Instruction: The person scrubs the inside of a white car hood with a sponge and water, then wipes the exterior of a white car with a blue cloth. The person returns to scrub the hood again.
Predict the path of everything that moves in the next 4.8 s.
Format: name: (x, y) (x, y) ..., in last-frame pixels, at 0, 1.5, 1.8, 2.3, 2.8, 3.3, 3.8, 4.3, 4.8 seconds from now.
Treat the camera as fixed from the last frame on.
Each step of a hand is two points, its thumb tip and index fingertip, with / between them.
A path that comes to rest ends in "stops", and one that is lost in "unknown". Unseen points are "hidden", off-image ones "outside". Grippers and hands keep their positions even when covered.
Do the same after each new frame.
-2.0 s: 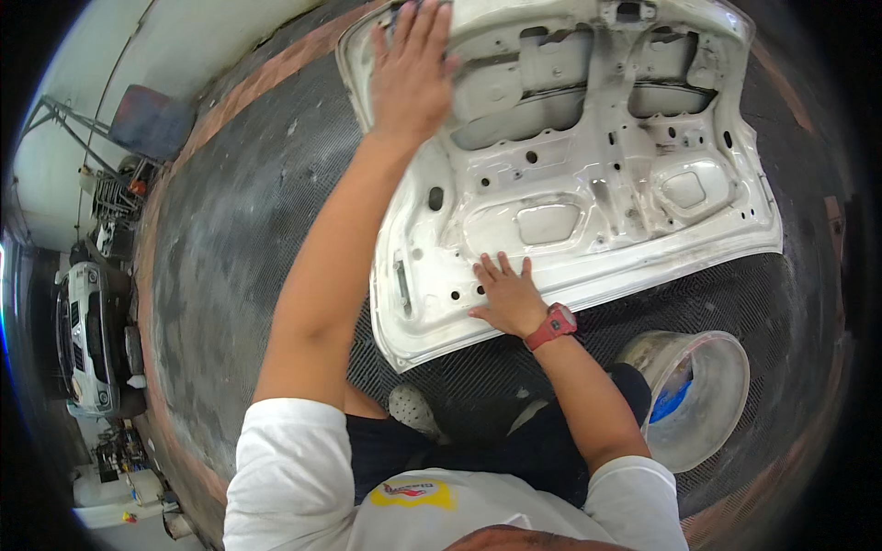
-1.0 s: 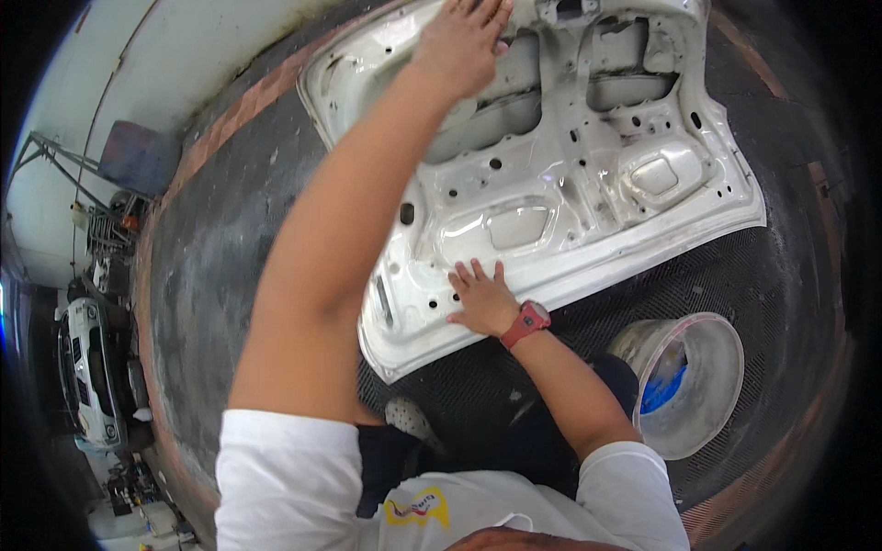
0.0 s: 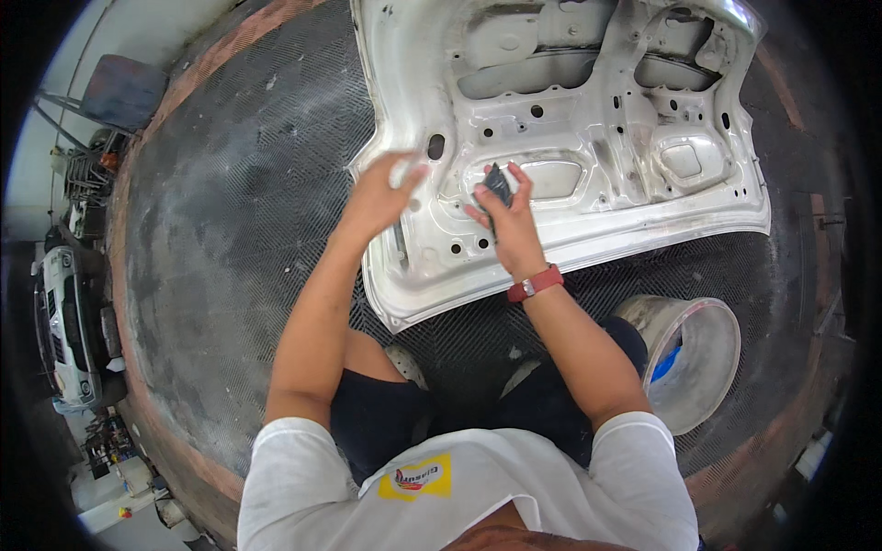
dark scrubbing sponge: (498, 187) hidden (429, 98) (443, 179) (439, 180) (431, 172) (439, 143) (434, 135) (447, 182)
left hand: (425, 181)/(406, 147) (404, 199)/(363, 150) (403, 198)/(361, 151) (400, 199)/(359, 151) (403, 196)/(362, 150) (409, 193)/(366, 145) (406, 195)/(362, 149) stops
right hand: (481, 186)/(499, 167) (389, 86)/(460, 60) (404, 101)/(453, 76) (417, 185)/(459, 155) (402, 188)/(454, 162) (405, 179)/(438, 147) (402, 161)/(442, 128) (395, 169)/(426, 130) (421, 199)/(445, 165)

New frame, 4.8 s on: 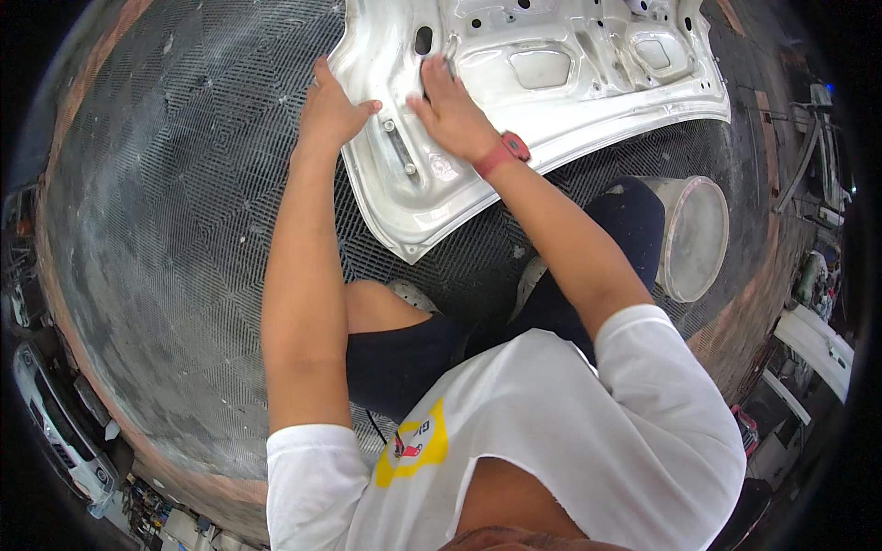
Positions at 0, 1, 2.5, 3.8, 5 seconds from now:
dark scrubbing sponge: (433, 80) (527, 137) (640, 206) (619, 131) (531, 58)
left hand: (376, 102)/(318, 58) (379, 100)/(319, 54) (479, 208)/(485, 146) (557, 146)/(543, 100) (374, 89)/(325, 46)
right hand: (407, 103)/(424, 63) (526, 149)/(523, 113) (637, 202)/(632, 193) (639, 137)/(627, 123) (512, 68)/(522, 43)

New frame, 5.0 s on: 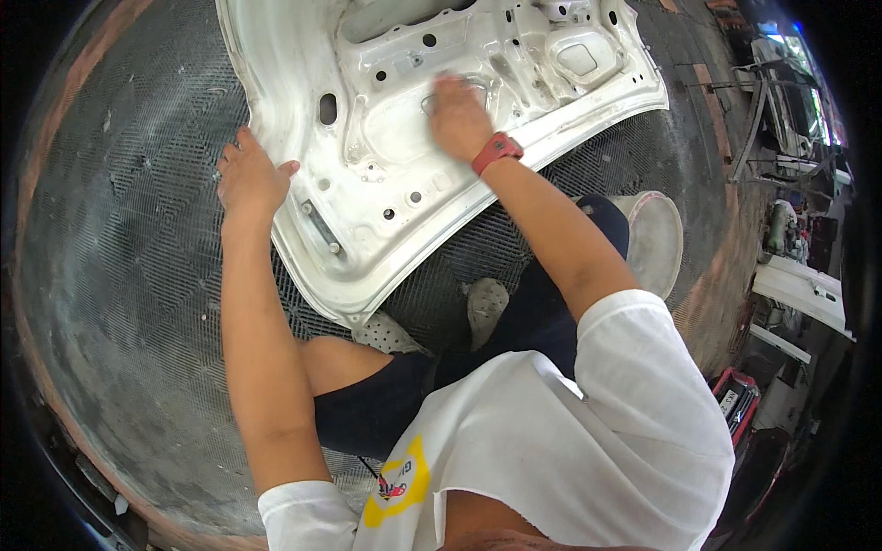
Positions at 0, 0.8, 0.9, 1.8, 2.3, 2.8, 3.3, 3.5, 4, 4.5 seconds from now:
dark scrubbing sponge: (444, 96) (496, 107) (494, 127) (477, 124) (388, 149) (359, 162) (365, 140) (385, 184) (387, 180) (393, 177)
right hand: (426, 112)/(433, 82) (482, 135)/(486, 106) (482, 144)/(485, 115) (474, 142)/(471, 117) (390, 183)/(382, 151) (356, 197)/(351, 156) (355, 183)/(350, 145) (400, 212)/(387, 172) (393, 217)/(379, 177) (392, 213)/(383, 169)

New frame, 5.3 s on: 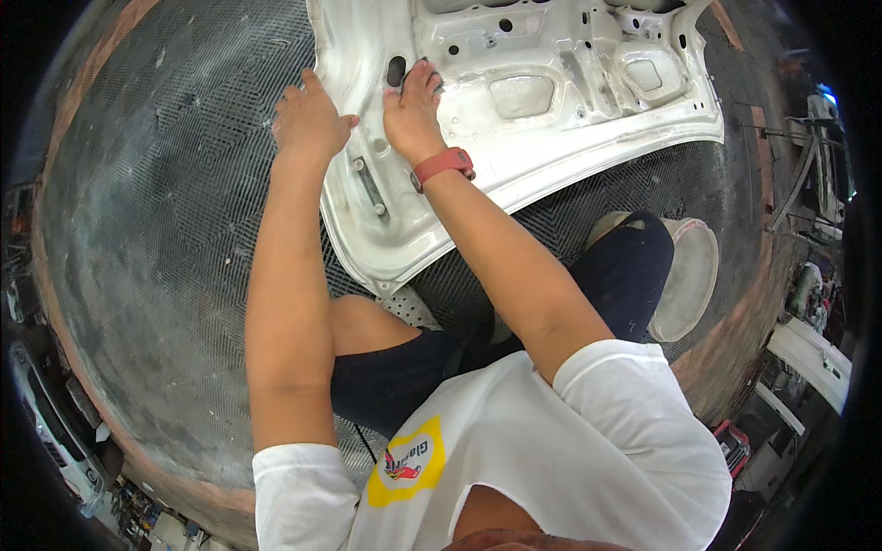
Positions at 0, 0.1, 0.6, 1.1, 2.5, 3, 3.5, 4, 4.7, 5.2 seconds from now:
dark scrubbing sponge: (422, 77) (402, 116) (383, 102) (393, 39) (385, 108) (383, 135) (361, 128) (402, 193) hidden hidden
left hand: (349, 121)/(299, 76) (347, 123)/(298, 78) (343, 121)/(296, 74) (347, 125)/(301, 74) (343, 123)/(297, 73) (343, 122)/(297, 73) (337, 105)/(299, 72) (333, 103)/(298, 71) (331, 112)/(291, 73) (330, 112)/(290, 73)
right hand: (385, 102)/(417, 67) (383, 145)/(398, 100) (372, 137)/(374, 87) (368, 65)/(401, 23) (386, 144)/(373, 101) (394, 184)/(374, 139) (381, 169)/(346, 138) (429, 238)/(391, 198) (452, 223)/(482, 190) (530, 186)/(546, 165)

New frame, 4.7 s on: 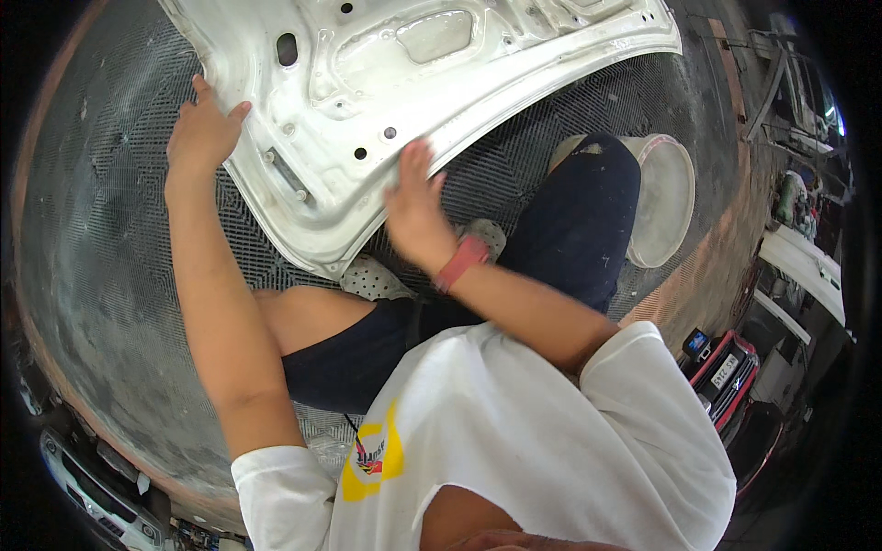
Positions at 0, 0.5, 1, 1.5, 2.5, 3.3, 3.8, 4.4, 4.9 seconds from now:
dark scrubbing sponge: hidden hidden (464, 118) (681, 198) (672, 158) (668, 216) (693, 154) (656, 130) (626, 113)
white plastic bucket: (656, 198) (656, 198) (656, 198) (656, 198) (668, 146) (654, 165) (667, 147) (685, 131) (685, 131)
left hand: (241, 105)/(195, 79) (240, 105)/(194, 80) (243, 102)/(194, 79) (253, 91)/(214, 51) (366, 103)/(373, 52) (402, 162)/(387, 111) (433, 165)/(422, 114) (464, 185)/(447, 139) (509, 109)/(486, 46)
right hand: (391, 184)/(418, 142) (472, 126)/(487, 102) (443, 122)/(478, 101) (684, 193)/(687, 177) (670, 158)/(670, 162) (678, 216)/(672, 215) (700, 154)/(699, 154) (615, 109)/(609, 106) (624, 101)/(617, 109)

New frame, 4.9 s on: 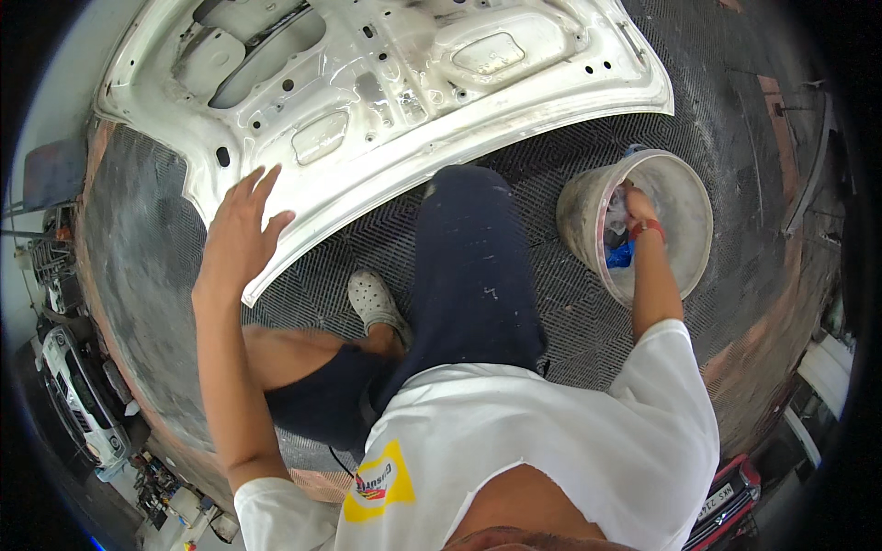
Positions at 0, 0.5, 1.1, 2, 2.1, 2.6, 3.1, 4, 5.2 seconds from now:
dark scrubbing sponge: (623, 197) (540, 101) (566, 69) (466, 116) (465, 90) (438, 53) (428, 23) (437, 18) (466, 80)
left hand: (287, 214)/(274, 167) (445, 98)/(449, 82) (397, 169)/(405, 127) (402, 186)/(393, 151) (403, 187)/(397, 156) (405, 190)/(400, 152) stops
right hand: (620, 183)/(615, 191) (558, 86)/(554, 82) (562, 75)/(564, 64) (442, 142)/(462, 108) (439, 119)/(455, 84) (426, 87)/(436, 51) (411, 57)/(421, 22) (423, 50)/(430, 19) (456, 95)/(464, 65)

